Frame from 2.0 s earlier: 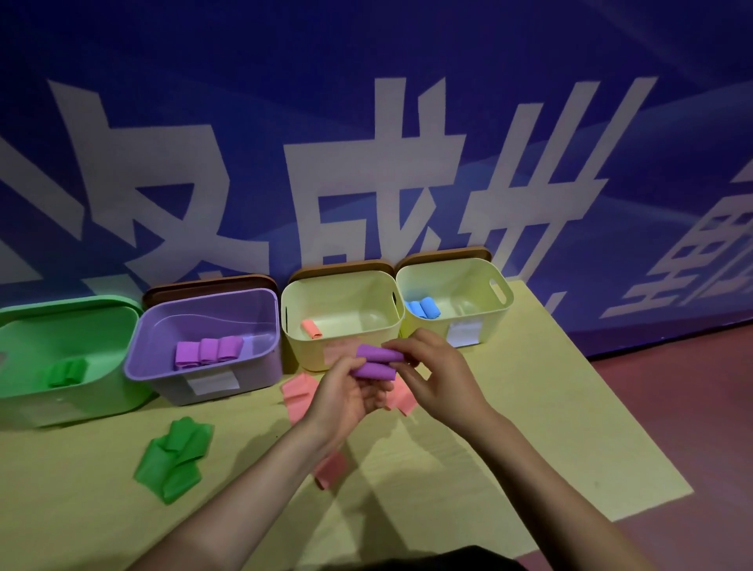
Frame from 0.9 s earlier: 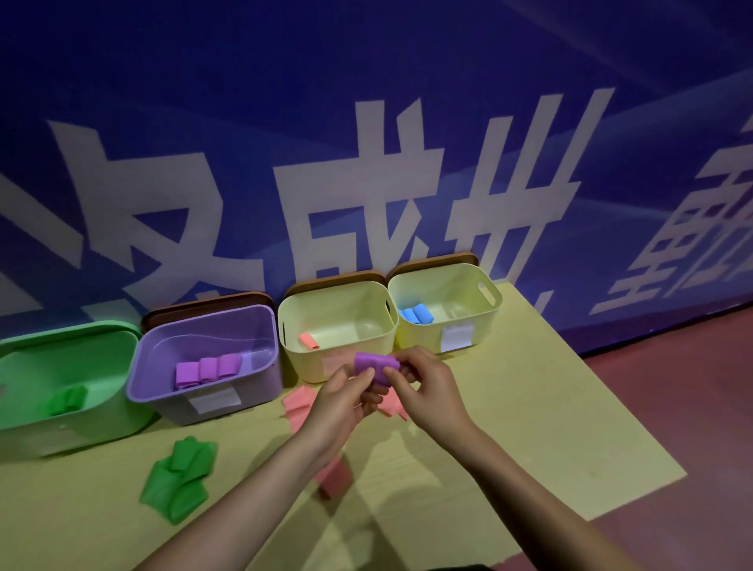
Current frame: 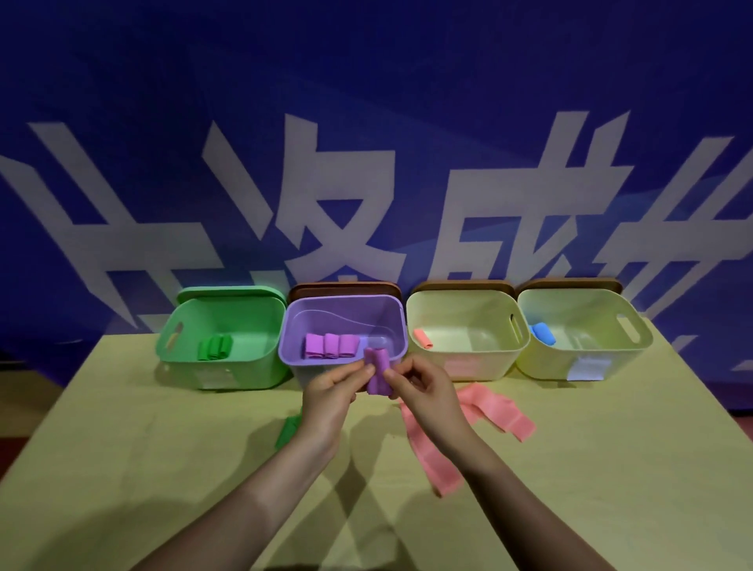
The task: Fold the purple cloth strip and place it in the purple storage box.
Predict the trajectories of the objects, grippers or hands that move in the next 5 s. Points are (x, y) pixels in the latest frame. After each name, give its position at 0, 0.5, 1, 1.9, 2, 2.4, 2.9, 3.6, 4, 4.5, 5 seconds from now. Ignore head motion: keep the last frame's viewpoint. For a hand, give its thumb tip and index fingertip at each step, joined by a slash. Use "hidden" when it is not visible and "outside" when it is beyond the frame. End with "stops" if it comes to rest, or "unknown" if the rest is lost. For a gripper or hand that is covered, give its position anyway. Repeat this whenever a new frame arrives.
purple cloth strip: (378, 371) (341, 330) (366, 336) (356, 307) (353, 306) (363, 340) stops
left hand: (369, 368)/(369, 359) (333, 328)/(333, 316) (356, 332)/(358, 323) (348, 309)/(359, 308) (347, 308)/(355, 307) (308, 304)/(310, 298) (295, 317)/(293, 299) (297, 320)/(294, 299) (295, 318)/(294, 302) (310, 312)/(317, 301) (389, 379)/(399, 375)
right hand: (385, 373)/(394, 386) (344, 336)/(348, 335) (367, 331)/(368, 338) (355, 302)/(358, 310) (353, 300)/(354, 309) (361, 334)/(365, 338) (363, 340)/(368, 344) (371, 334)/(375, 339) (372, 327)/(372, 327) (395, 300)/(391, 299) (480, 378)/(472, 381)

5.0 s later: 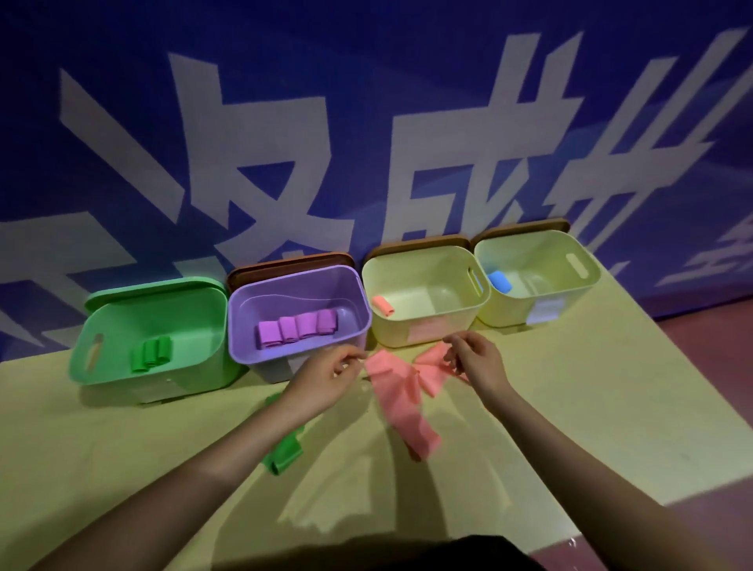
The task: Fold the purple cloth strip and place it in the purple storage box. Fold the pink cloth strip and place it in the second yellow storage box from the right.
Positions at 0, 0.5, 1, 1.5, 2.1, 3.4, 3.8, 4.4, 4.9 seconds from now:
pink cloth strip: (401, 405) (401, 405) (401, 411) (399, 375) (379, 358) (282, 355) (347, 354) (343, 397) (357, 383)
left hand: (359, 361)/(370, 355) (375, 393)/(378, 387) (375, 374)/(380, 376) (388, 344)/(393, 348) (339, 313)/(346, 323) (165, 297)/(168, 275) (307, 299)/(328, 295) (331, 323)/(345, 328) (339, 325)/(361, 316)
right hand: (452, 342)/(444, 346) (435, 392)/(435, 398) (404, 378)/(402, 369) (398, 349)/(397, 352) (369, 341)/(376, 351) (375, 404)/(367, 413) (394, 423)/(382, 421) (359, 327)/(347, 339) (361, 316)/(356, 325)

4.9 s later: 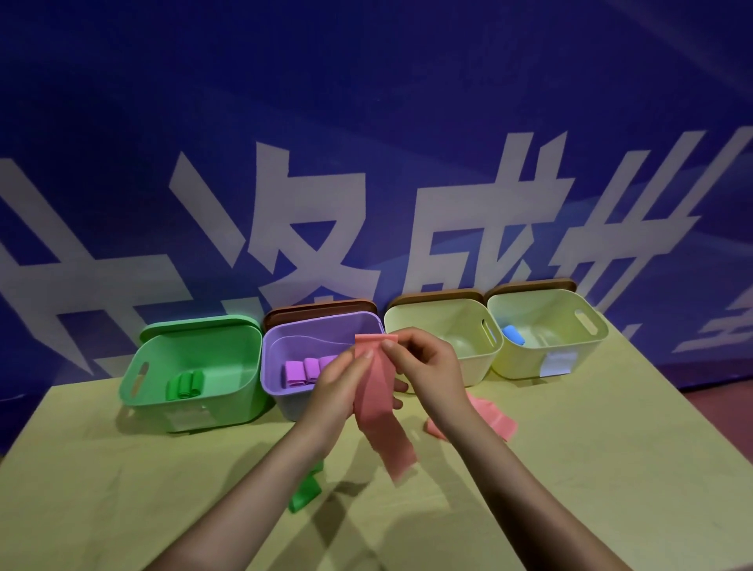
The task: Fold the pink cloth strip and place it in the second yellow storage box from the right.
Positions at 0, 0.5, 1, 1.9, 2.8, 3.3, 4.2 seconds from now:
pink cloth strip: (379, 406) (414, 430) (495, 436) (566, 442) (529, 412) (523, 415) (576, 427)
left hand: (368, 349)/(386, 343) (408, 357)/(424, 364) (490, 371)/(511, 375) (556, 388)/(579, 401) (516, 359)/(537, 368) (504, 375)/(524, 382) (575, 383)/(590, 396)
right hand: (386, 343)/(381, 350) (429, 364)/(423, 355) (508, 386)/(498, 380) (565, 395)/(568, 402) (527, 367)/(532, 373) (536, 386)/(521, 378) (578, 392)/(588, 398)

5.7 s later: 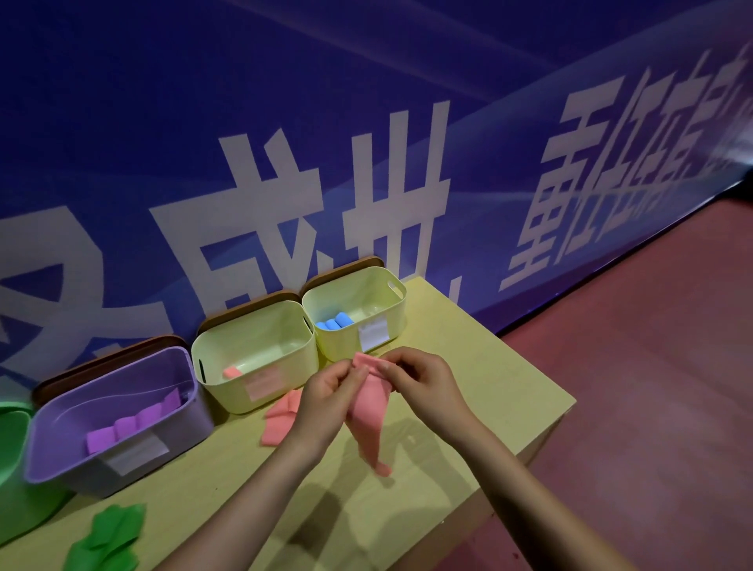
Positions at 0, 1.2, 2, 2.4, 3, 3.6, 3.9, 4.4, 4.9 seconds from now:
pink cloth strip: (369, 406) (315, 414) (207, 402) (237, 409) (251, 408) (301, 403) (310, 398) (262, 403) (277, 391)
left hand: (365, 363)/(379, 371) (309, 380)/(322, 382) (205, 369)/(222, 364) (224, 377)/(245, 371) (242, 374)/(252, 369) (298, 363)/(303, 380) (293, 341)/(319, 356) (255, 356)/(276, 356) (266, 358)/(285, 357)
right hand: (378, 363)/(373, 373) (318, 382)/(310, 381) (204, 364)/(213, 371) (240, 378)/(224, 370) (256, 379)/(241, 372) (301, 374)/(308, 379) (308, 353)/(309, 357) (264, 360)/(245, 351) (283, 357)/(277, 365)

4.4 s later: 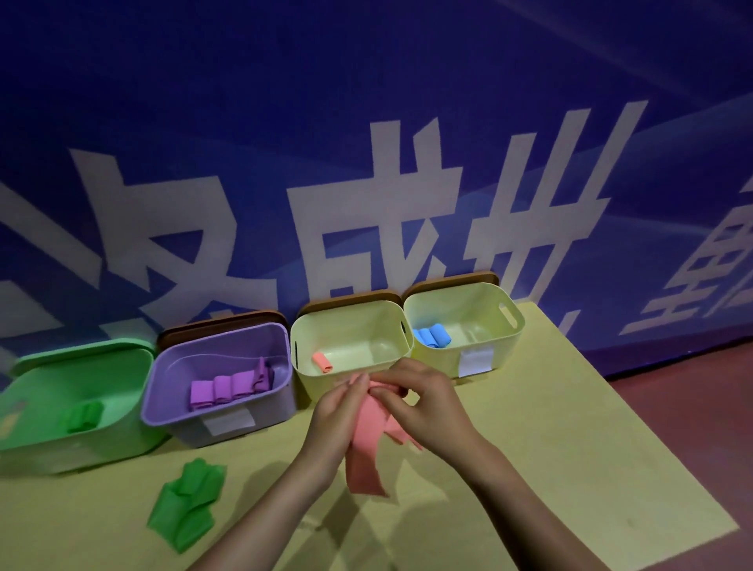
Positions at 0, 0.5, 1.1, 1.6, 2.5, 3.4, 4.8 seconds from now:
pink cloth strip: (366, 433) (384, 424) (423, 456) (458, 481) (448, 465) (401, 417) (415, 421)
left hand: (365, 375)/(389, 384) (376, 380)/(397, 386) (419, 404)/(439, 412) (463, 427)/(490, 453) (453, 416)/(483, 442) (391, 384)/(410, 391) (411, 397)/(421, 407)
right hand: (376, 384)/(359, 370) (397, 387)/(390, 396) (434, 411)/(430, 418) (479, 450)/(463, 434) (455, 427)/(453, 440) (410, 375)/(400, 382) (419, 404)/(424, 414)

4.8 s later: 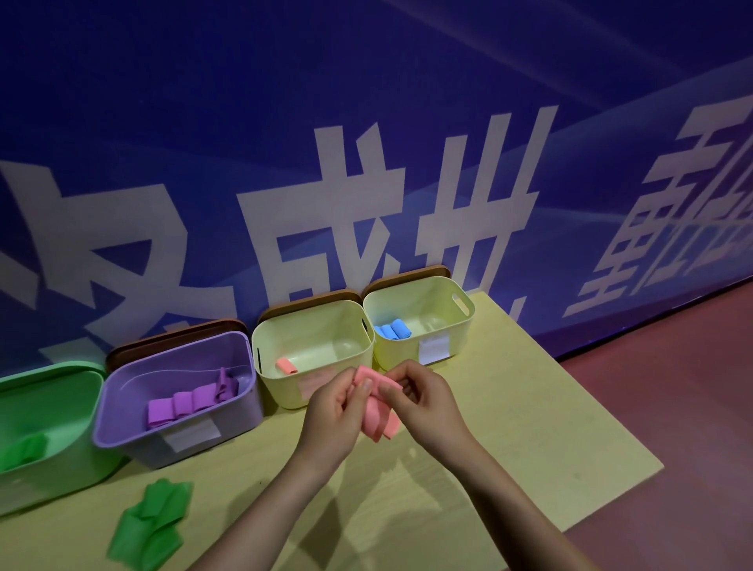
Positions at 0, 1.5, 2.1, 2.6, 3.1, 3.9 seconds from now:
pink cloth strip: (375, 400) (364, 409) (373, 404) (362, 391) (364, 393) (349, 384)
left hand: (370, 378)/(380, 387) (357, 374)/(368, 391) (366, 382)/(387, 387) (352, 376)/(372, 378) (354, 390)/(363, 391) (335, 380)/(354, 382)
right hand: (378, 384)/(383, 392) (369, 387)/(365, 388) (381, 385)/(379, 385) (382, 386)/(361, 373) (364, 395)/(364, 390) (360, 385)/(355, 375)

